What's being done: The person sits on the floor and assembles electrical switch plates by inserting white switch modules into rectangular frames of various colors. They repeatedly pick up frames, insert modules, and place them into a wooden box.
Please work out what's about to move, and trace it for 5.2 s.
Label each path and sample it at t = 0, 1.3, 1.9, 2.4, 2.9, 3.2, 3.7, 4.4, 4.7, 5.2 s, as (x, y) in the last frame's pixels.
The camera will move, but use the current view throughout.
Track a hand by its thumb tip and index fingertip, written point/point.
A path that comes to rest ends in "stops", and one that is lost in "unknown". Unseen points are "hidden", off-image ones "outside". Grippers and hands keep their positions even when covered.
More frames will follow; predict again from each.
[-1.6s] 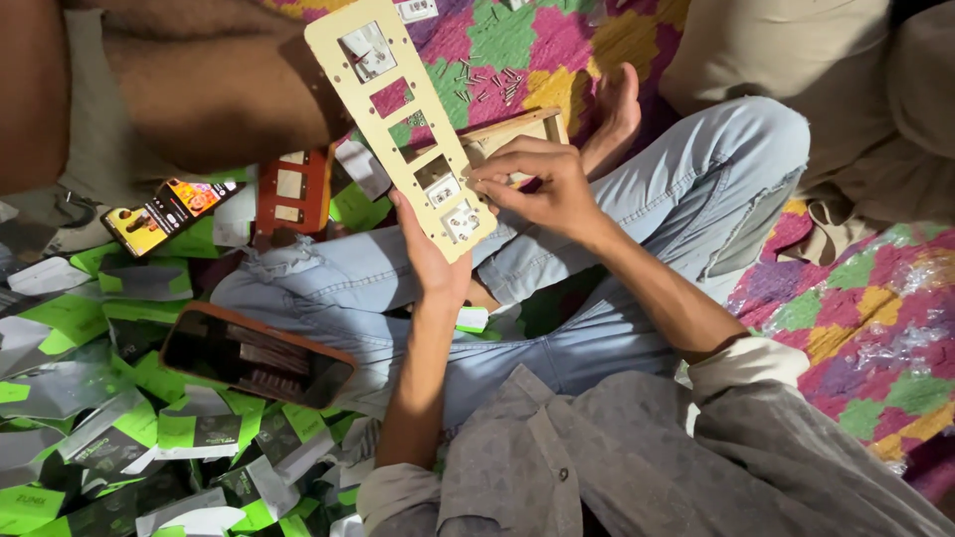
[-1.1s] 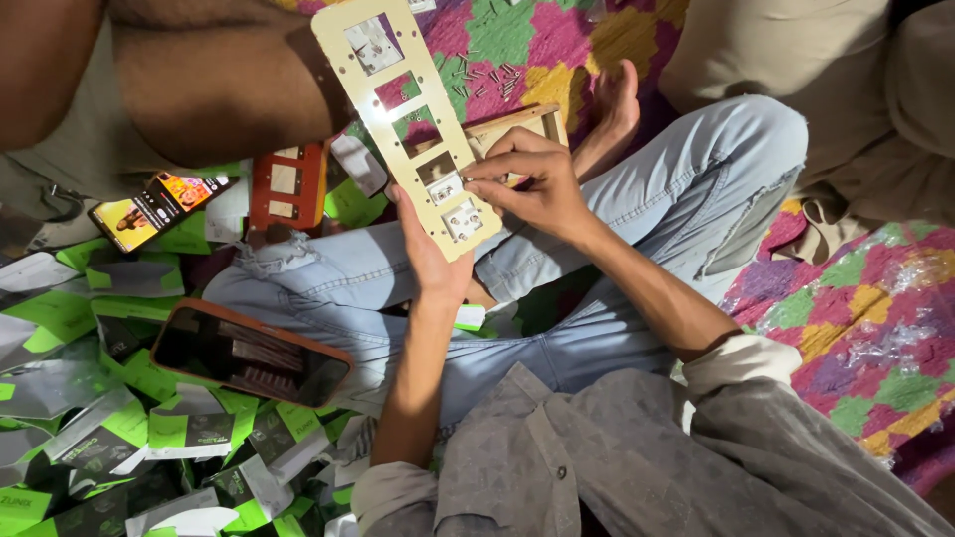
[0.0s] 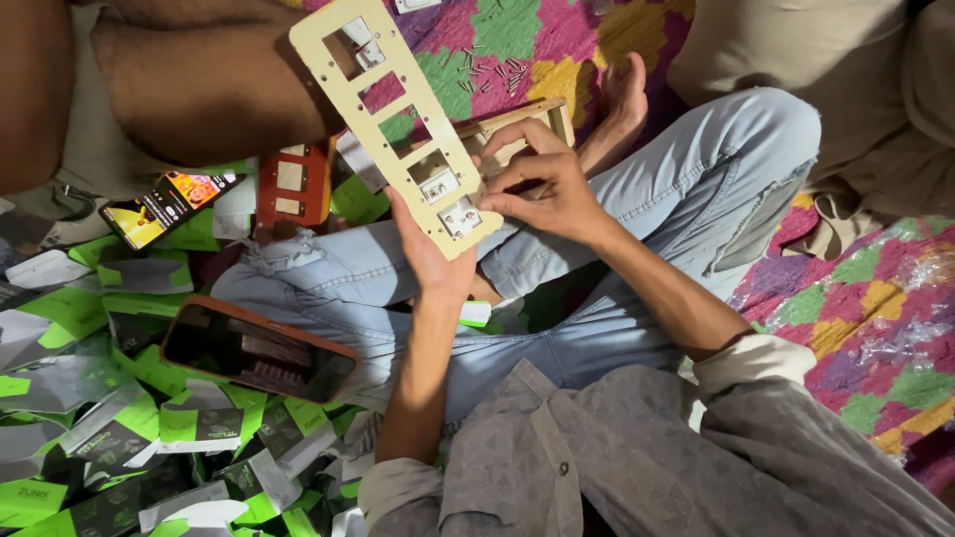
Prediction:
blue and cream switch plate: (395, 125) (393, 118) (394, 119) (395, 118) (407, 108) (405, 131) (416, 137) (423, 127) (436, 129) (445, 130)
left hand: (385, 190)/(431, 148) (382, 189)/(421, 144) (382, 187)/(424, 142) (385, 192)/(424, 150) (458, 180)/(416, 157) (454, 178)/(432, 162) (462, 182)/(440, 172) (472, 180)/(451, 166) (480, 180)/(459, 164) (488, 179)/(469, 169)
right hand: (482, 212)/(481, 189) (479, 216)/(466, 169) (478, 217)/(480, 179) (476, 214)/(472, 169) (491, 199)/(475, 147) (490, 188)/(469, 151) (506, 72)/(501, 63) (508, 69)/(512, 49) (511, 56)/(503, 36) (521, 112)/(515, 102)

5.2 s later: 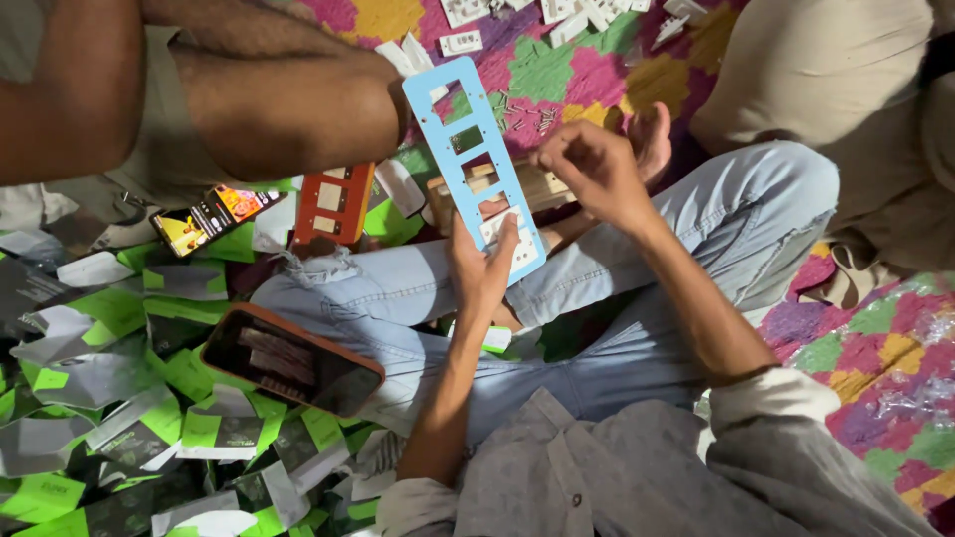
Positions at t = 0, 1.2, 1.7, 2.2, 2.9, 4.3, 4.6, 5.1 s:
blue and cream switch plate: (475, 172) (486, 153) (469, 163) (493, 161) (544, 213) (442, 220) (488, 227) (491, 231)
left hand: (512, 219)/(494, 209) (521, 228)/(502, 215) (523, 239)/(489, 202) (566, 276)/(531, 211) (556, 276)/(515, 190) (396, 220)/(454, 191) (449, 216)/(494, 196) (451, 216)/(501, 200)
right hand: (547, 159)/(543, 150) (537, 220)/(540, 213) (530, 224)/(537, 223) (575, 184)/(567, 184) (580, 77)/(562, 98) (493, 129)/(497, 123) (537, 196)/(532, 172) (518, 202)/(517, 186)

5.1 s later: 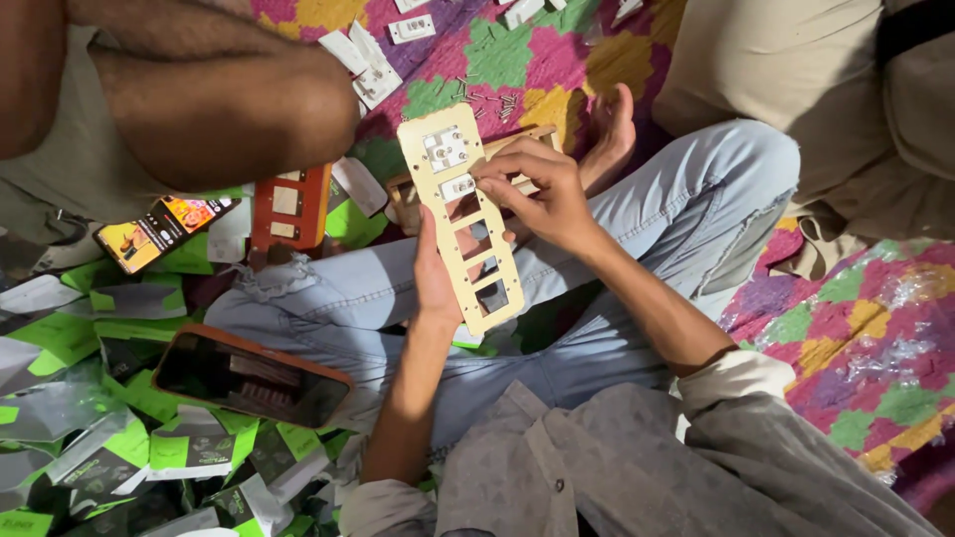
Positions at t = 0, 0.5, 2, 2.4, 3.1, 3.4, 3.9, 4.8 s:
blue and cream switch plate: (461, 218) (465, 219) (451, 221) (451, 220) (457, 202) (469, 186) (475, 196) (544, 250)
left hand: (419, 205)/(470, 184) (422, 207)/(478, 188) (400, 210)/(464, 184) (402, 212)/(466, 186) (419, 226)/(432, 175) (433, 223)/(411, 172) (449, 219)/(419, 186) (512, 256)/(485, 237)
right hand: (486, 186)/(484, 170) (487, 186)/(489, 169) (480, 219)/(477, 184) (481, 218)/(476, 170) (489, 254)/(472, 182) (493, 201)/(477, 150) (499, 206)/(479, 164) (472, 122)/(472, 114)

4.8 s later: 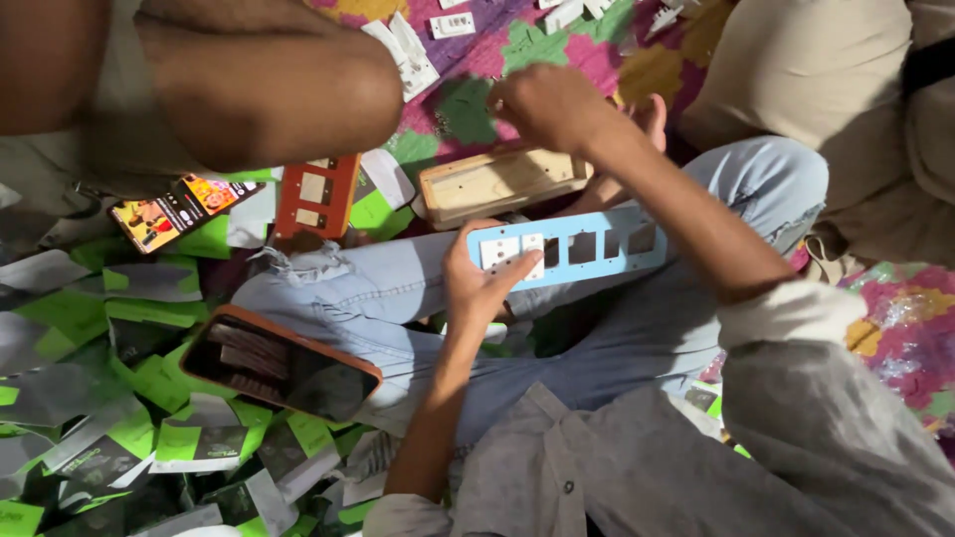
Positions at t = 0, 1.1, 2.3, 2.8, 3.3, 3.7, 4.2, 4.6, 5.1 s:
blue and cream switch plate: (567, 249) (566, 246) (552, 234) (548, 228) (551, 237) (561, 242) stops
white switch module: (451, 25) (539, 145) (542, 246) (546, 234) (536, 240) (545, 251) stops
left hand: (535, 253)/(508, 233) (529, 243)/(501, 232) (511, 231)/(492, 214) (512, 231)/(484, 202) (527, 251)/(479, 205) (542, 258)/(487, 224) (544, 260)/(488, 229) (545, 254)/(488, 223) (544, 253)/(486, 221)
right hand: (501, 118)/(500, 111) (554, 170)/(545, 126) (548, 255)/(555, 236) (546, 252)/(553, 236) (589, 142)/(573, 124) (533, 105)/(522, 91) (518, 109)/(511, 99) (573, 190)/(569, 184) (555, 244)/(549, 230)

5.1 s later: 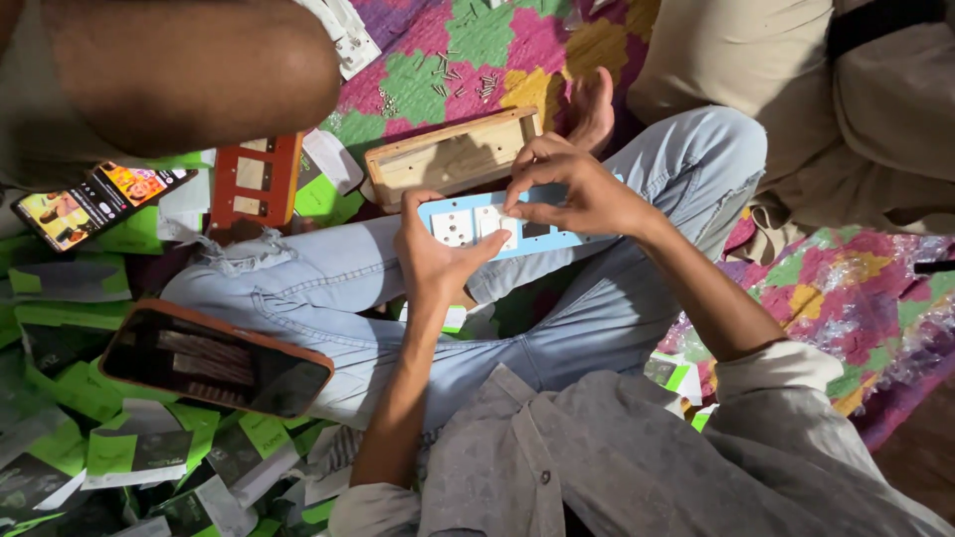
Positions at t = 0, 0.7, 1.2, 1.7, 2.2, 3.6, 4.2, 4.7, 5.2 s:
blue and cream switch plate: (516, 222) (516, 224) (519, 225) (516, 229) (528, 209) (303, 136) (345, 144) (368, 124) (409, 106)
white switch module: (506, 227) (506, 226) (506, 227) (504, 232) (509, 208) (357, 191) (377, 181) (391, 160) (423, 149)
left hand: (505, 232)/(444, 201) (502, 233)/(441, 204) (503, 234)/(444, 207) (501, 238)/(443, 212) (516, 260)/(487, 184) (301, 240)/(366, 164) (333, 208)/(378, 158) (350, 181)/(396, 140) (383, 166)/(427, 144)
right hand: (514, 221)/(507, 207) (522, 223)/(510, 206) (511, 215)/(505, 199) (510, 217)/(507, 202) (534, 183)/(527, 180) (416, 100)/(400, 87) (391, 101)/(386, 97) (462, 106)/(460, 93) (467, 142)/(465, 127)

